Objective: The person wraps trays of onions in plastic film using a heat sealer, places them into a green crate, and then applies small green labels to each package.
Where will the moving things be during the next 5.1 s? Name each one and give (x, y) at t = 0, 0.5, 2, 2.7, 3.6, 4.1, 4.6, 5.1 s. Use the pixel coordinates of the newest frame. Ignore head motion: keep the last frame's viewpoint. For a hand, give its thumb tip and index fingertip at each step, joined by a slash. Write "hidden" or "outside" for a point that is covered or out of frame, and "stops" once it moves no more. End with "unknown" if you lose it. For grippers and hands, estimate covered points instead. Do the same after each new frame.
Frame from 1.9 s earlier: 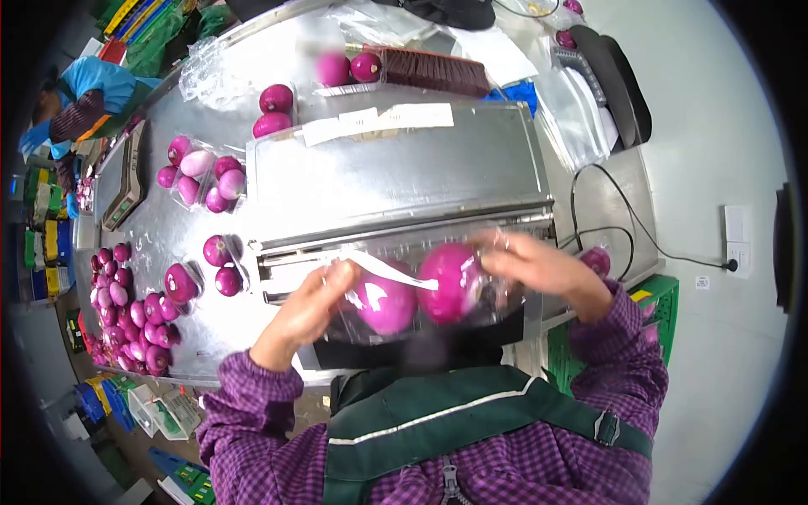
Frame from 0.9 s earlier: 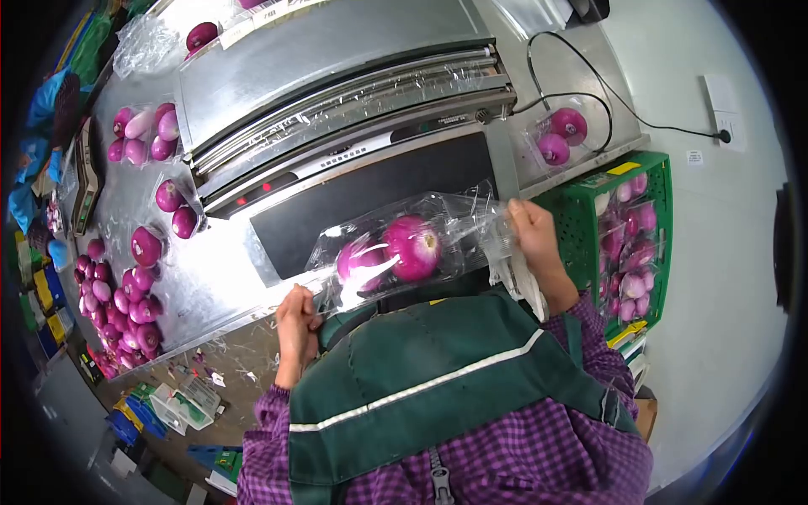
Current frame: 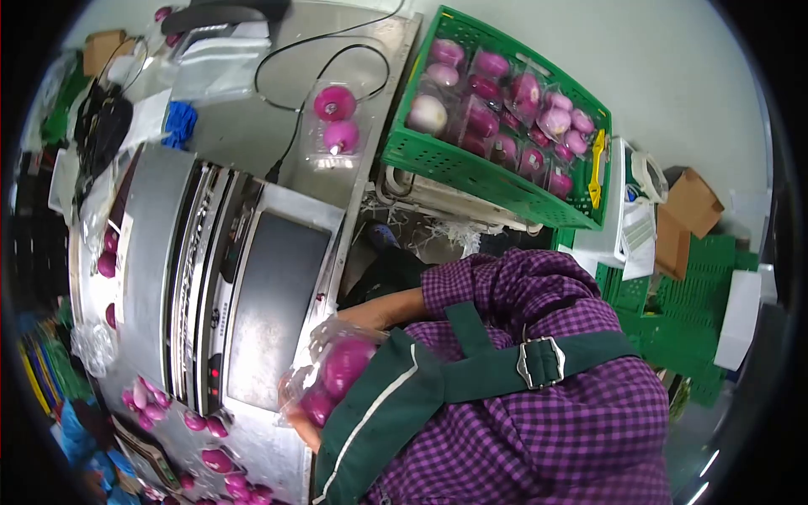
clear tray of two magenta onions: (333, 376) (450, 149) hidden hidden hidden hidden hidden hidden
clear tray of two pale pink onions: (143, 401) (143, 401) (143, 401) (149, 401) (119, 343) (137, 280) stops
left hand: (277, 384)/(292, 365) (371, 178)/(385, 164) (171, 403)/(165, 400) (164, 420)/(163, 418) (126, 378)/(119, 368) (144, 340)/(141, 332) (180, 361)/(170, 357) (203, 394)/(201, 374)
right hand: (351, 369)/(324, 366) (470, 157)/(445, 139) (122, 279)/(124, 274) (133, 380)/(128, 373) (115, 304)/(109, 291) (153, 231)/(153, 220) (189, 236)/(191, 229) (184, 244)/(182, 251)

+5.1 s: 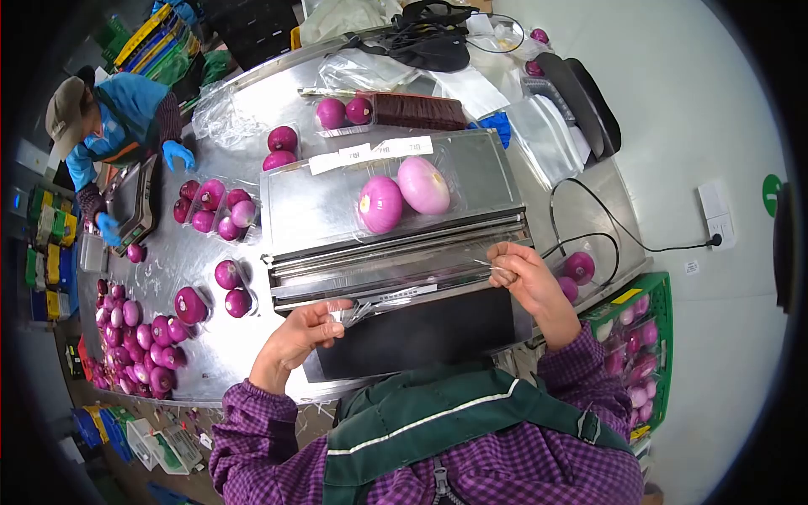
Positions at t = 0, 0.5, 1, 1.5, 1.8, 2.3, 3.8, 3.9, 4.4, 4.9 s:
clear tray of two pale pink onions: (403, 194) (403, 194) (410, 214) (426, 321) (425, 360) (428, 374) (498, 364) (519, 356) (624, 376) (597, 420)
left hand: (343, 326)/(345, 304) (213, 180)/(227, 222) (350, 183)/(367, 190) (373, 292)/(390, 305) (374, 359)/(389, 365) (338, 380)/(348, 388) (461, 347)/(476, 339) (482, 332)/(494, 329) (612, 382)/(611, 371) (601, 402)/(627, 388)
right hand: (499, 259)/(489, 257) (538, 109)/(517, 97) (456, 175)/(446, 175) (470, 294)/(462, 300) (484, 353)/(478, 360) (517, 347)/(509, 360) (579, 325)/(547, 307) (599, 329)/(561, 308) (651, 398)/(641, 377) (620, 426)/(611, 416)

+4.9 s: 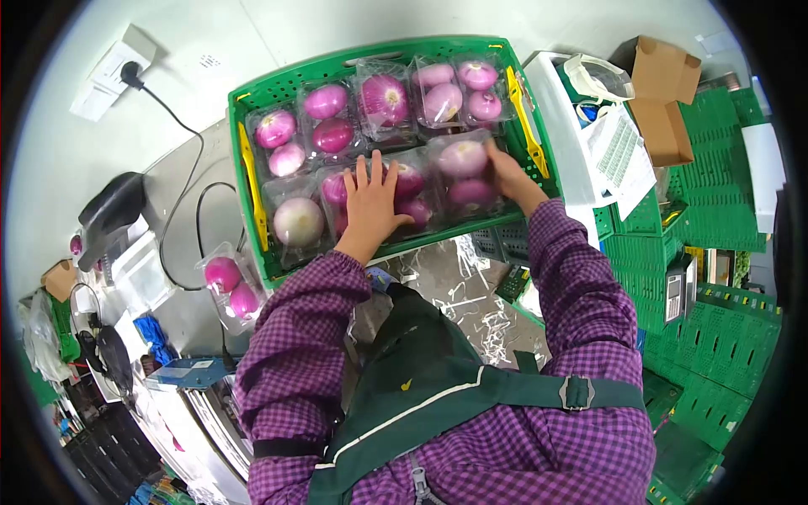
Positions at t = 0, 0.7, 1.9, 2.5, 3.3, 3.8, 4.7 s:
clear tray of one large and one small purple onion: outside outside outside outside (204, 467) (202, 459) (225, 501)
left hand: (409, 215)/(394, 163) (282, 345)/(254, 328) outside outside (221, 489)/(207, 482) (217, 486)/(205, 478) outside
right hand: (486, 137)/(465, 147) (363, 127)/(363, 117) outside (246, 504)/(244, 503) (187, 448)/(182, 443) (195, 454)/(188, 451) outside

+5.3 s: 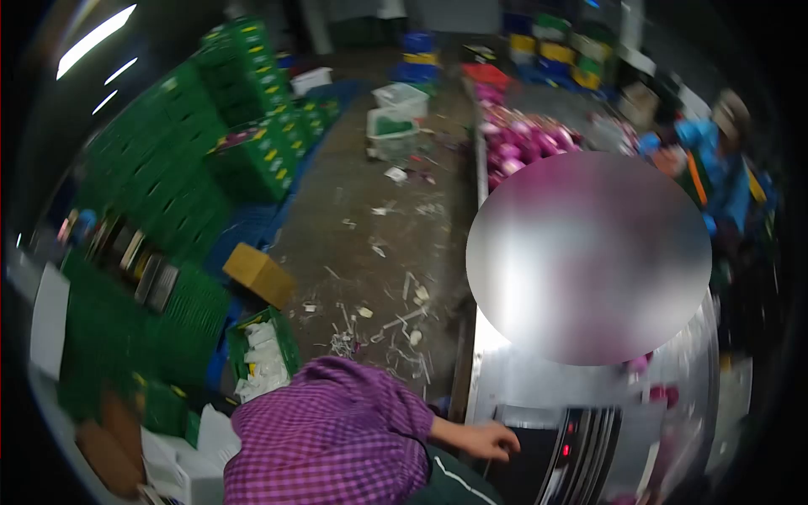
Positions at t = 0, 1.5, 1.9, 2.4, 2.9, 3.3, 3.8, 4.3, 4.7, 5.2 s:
left hand: (504, 458)/(516, 449) (614, 497)/(627, 488) (607, 503)/(617, 493) outside/(637, 499) outside outside (609, 500)/(628, 490) (587, 478)/(595, 464) (571, 475)/(598, 456) unknown

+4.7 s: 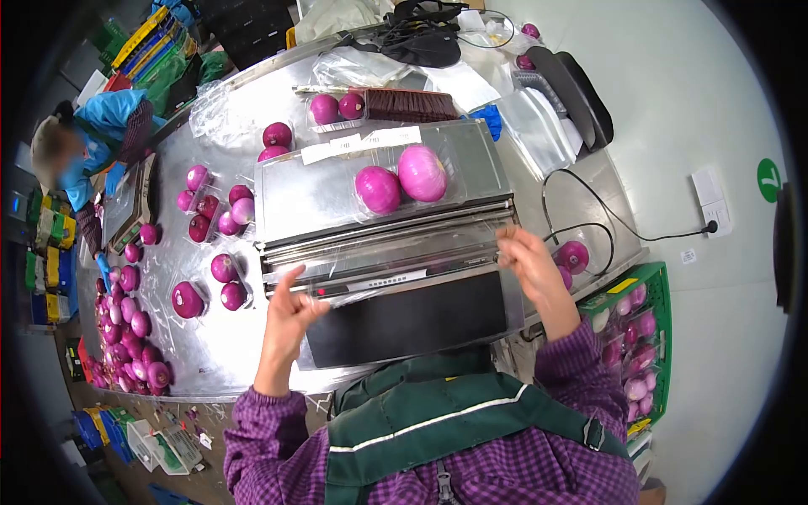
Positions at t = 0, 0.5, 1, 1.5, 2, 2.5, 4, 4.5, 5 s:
clear tray of one large and one small purple onion: (401, 181) (401, 181) (408, 217) (417, 334) (419, 355) (400, 383) (604, 439) (610, 442) (611, 441)
left hand: (326, 306)/(304, 270) (266, 85)/(295, 82) (349, 183)/(363, 192) (368, 308)/(383, 322) (328, 366)/(338, 381) (418, 381)/(420, 370) (593, 428)/(621, 415) (594, 425)/(621, 415) (621, 450)/(629, 441)
right hand: (501, 242)/(497, 237) (487, 50)/(465, 36) (458, 172)/(450, 181) (466, 304)/(455, 320) (518, 319)/(508, 334) (429, 386)/(415, 372) (627, 443)/(625, 445) (616, 453)/(617, 454) outside

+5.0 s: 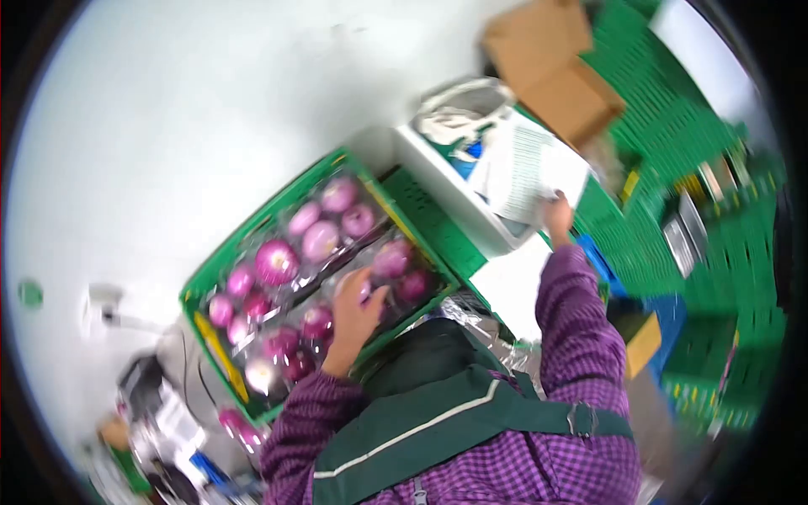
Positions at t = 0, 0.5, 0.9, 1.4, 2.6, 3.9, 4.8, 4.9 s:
white sheet of small green labels: (525, 170) (429, 208) (350, 373) (323, 398) (304, 392) (299, 403) (314, 399) (310, 398)
left hand: (384, 291)/(370, 271) (321, 317)/(314, 300) (288, 414)/(280, 401) (278, 404)/(283, 400) (277, 410)/(281, 401) (274, 428)/(276, 424) (281, 437)/(272, 431) (288, 435)/(269, 432)
right hand: (540, 198)/(556, 191) (503, 210)/(482, 199) (352, 326)/(343, 329) (282, 393)/(277, 390) (276, 402)/(270, 400) (214, 320)/(210, 312) (310, 338)/(305, 330) (307, 334)/(302, 327)

